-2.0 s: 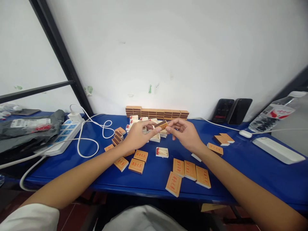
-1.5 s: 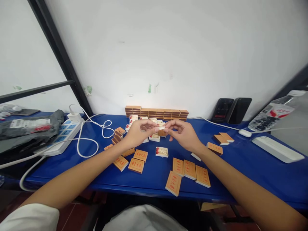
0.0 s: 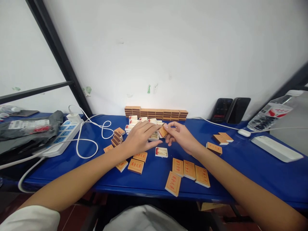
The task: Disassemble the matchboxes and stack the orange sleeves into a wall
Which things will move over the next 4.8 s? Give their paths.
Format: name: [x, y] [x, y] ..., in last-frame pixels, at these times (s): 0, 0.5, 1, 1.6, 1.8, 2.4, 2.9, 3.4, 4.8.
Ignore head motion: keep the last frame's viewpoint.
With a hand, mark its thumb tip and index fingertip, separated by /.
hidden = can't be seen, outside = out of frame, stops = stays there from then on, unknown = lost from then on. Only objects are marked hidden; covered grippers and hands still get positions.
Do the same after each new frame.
orange matchbox sleeve: [164, 130] [161, 128] [168, 123] [176, 118] [181, 118] [181, 126] stops
orange matchbox sleeve: [197, 155] [197, 155] [197, 155] [197, 155] [197, 155] [197, 155] [183, 151] [175, 150] [160, 130]
white tray of matches: hidden [155, 130] [155, 126] [146, 130] [145, 131] hidden hidden hidden hidden
left hand: [162, 140]/[162, 129] [157, 134]/[159, 125] [155, 131]/[154, 123] [151, 137]/[151, 131] [151, 136]/[152, 128] [155, 134]/[157, 132] [158, 135]/[160, 134] [158, 137]/[159, 135] [158, 135]/[157, 126]
right hand: [164, 125]/[166, 129] [163, 126]/[167, 128] [170, 121]/[174, 125] [177, 117]/[180, 120] [181, 116]/[184, 119] [186, 128]/[191, 129] [183, 147]/[183, 141] [178, 153]/[176, 148] [162, 133]/[165, 132]

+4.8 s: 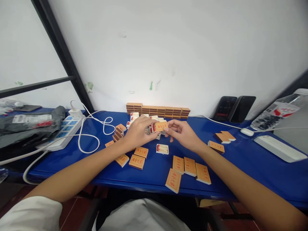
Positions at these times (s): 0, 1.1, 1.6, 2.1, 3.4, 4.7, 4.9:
orange matchbox sleeve: [162, 126] [176, 129] [178, 133] [181, 131] stops
orange matchbox sleeve: [216, 147] [216, 147] [216, 147] [216, 147] [171, 133] [168, 126] [172, 123]
white tray of matches: [154, 128] [142, 120] [144, 119] [143, 118] hidden hidden hidden
left hand: [159, 132]/[158, 123] [143, 123]/[141, 118] [144, 122]/[143, 118] [144, 120]/[144, 117] [163, 140]/[164, 129] [163, 134]/[160, 123] [162, 131]/[159, 121]
right hand: [164, 130]/[166, 129] [175, 128]/[181, 132] [177, 137]/[179, 132] [180, 131]/[183, 129] [166, 138]/[165, 130] [169, 125]/[171, 128] [174, 120]/[176, 124]

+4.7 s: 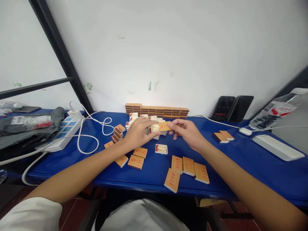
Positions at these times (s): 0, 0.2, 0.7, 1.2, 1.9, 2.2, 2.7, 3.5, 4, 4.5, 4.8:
orange matchbox sleeve: [165, 126] [169, 123] [180, 128] [178, 128] hidden hidden hidden hidden hidden [182, 129] [182, 129]
white tray of matches: [154, 128] [155, 126] [153, 124] [154, 126] [164, 133] [170, 140] [170, 141] [169, 139] [166, 137] [164, 137] hidden
white tray of matches: [161, 149] [161, 149] [161, 149] [161, 149] [161, 149] [161, 149] [161, 149] [161, 149] [161, 149] [166, 150] [168, 137]
left hand: [162, 134]/[159, 123] [160, 131]/[158, 122] [157, 129]/[154, 120] [159, 131]/[156, 123] [165, 143]/[162, 128] [161, 136]/[159, 125] [160, 131]/[157, 126] [159, 132]/[158, 128] [155, 128]/[155, 124] stops
right hand: [167, 125]/[169, 129] [173, 120]/[175, 124] [181, 127]/[188, 132] [173, 125]/[176, 129] [165, 128]/[164, 130] [168, 134]/[168, 136] [168, 132]/[173, 136] [167, 141]/[168, 139] [167, 138]/[168, 138] [167, 153]/[167, 148] [170, 140]/[171, 136]

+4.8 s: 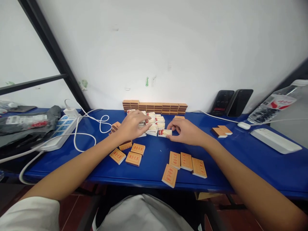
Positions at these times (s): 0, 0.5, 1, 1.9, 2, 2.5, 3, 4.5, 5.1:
orange matchbox sleeve: [175, 160] [175, 160] [167, 149] [159, 125] [158, 125] [157, 126] [158, 125] [170, 117] [169, 118]
white matchbox tray: hidden hidden hidden [151, 126] [149, 126] [149, 128] [151, 126] [154, 118] [150, 116]
left hand: [151, 125]/[151, 120] [152, 125]/[152, 121] [151, 125]/[152, 122] [157, 131]/[155, 123] [157, 130]/[155, 122] [157, 132]/[156, 123] [158, 132]/[157, 121] [154, 121]/[153, 119] [148, 111]/[145, 125]
right hand: [168, 137]/[168, 132] [174, 152]/[168, 144] [172, 157]/[168, 147] [162, 128]/[165, 124] [163, 127]/[165, 124] [162, 126]/[163, 126] [160, 125]/[163, 129] [171, 116]/[175, 120] [171, 117]/[174, 120]

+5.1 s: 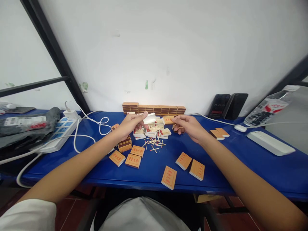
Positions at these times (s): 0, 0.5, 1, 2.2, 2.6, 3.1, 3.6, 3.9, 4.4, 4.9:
orange matchbox sleeve: [168, 120] [170, 119] [181, 116] hidden hidden hidden hidden [179, 119] stops
white matchbox tray: [150, 119] [149, 119] [149, 115] [152, 118] [142, 111] [121, 112] [122, 118] [123, 122] stops
left hand: [148, 113]/[145, 127] [148, 113]/[146, 126] [148, 118]/[149, 115] [152, 125]/[151, 117] [141, 115]/[143, 107] [118, 114]/[123, 110] [124, 119]/[125, 117] [125, 113]/[127, 112] [145, 121]/[146, 120] [148, 126]/[149, 126]
right hand: [170, 119]/[174, 123] [173, 116]/[176, 120] [183, 115]/[188, 114] [175, 118]/[176, 121] [171, 122]/[172, 125] [174, 120]/[175, 123] [173, 120]/[175, 124] [165, 134]/[164, 135] [163, 141]/[159, 141] [163, 141]/[162, 144]

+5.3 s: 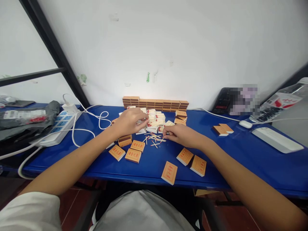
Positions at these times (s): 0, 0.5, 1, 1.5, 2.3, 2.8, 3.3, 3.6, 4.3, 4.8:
bunch of loose matches: [163, 136] [161, 137] [163, 137] [162, 125] [160, 131] [159, 137] [161, 130] [162, 129] stops
left hand: [148, 120]/[148, 121] [148, 121]/[148, 121] [148, 121]/[148, 121] [155, 124]/[154, 121] [162, 134]/[160, 136] [161, 142]/[158, 142] [164, 133]/[161, 136] [165, 130]/[161, 134] [165, 128]/[160, 131] [165, 130]/[160, 130]
right hand: [166, 136]/[166, 138] [162, 140]/[163, 140] [164, 141]/[168, 143] [161, 126]/[164, 130] [159, 138]/[164, 138] [159, 140]/[162, 141] [160, 133]/[163, 132] [161, 130]/[162, 129] [161, 126]/[157, 125] [161, 125]/[160, 127]

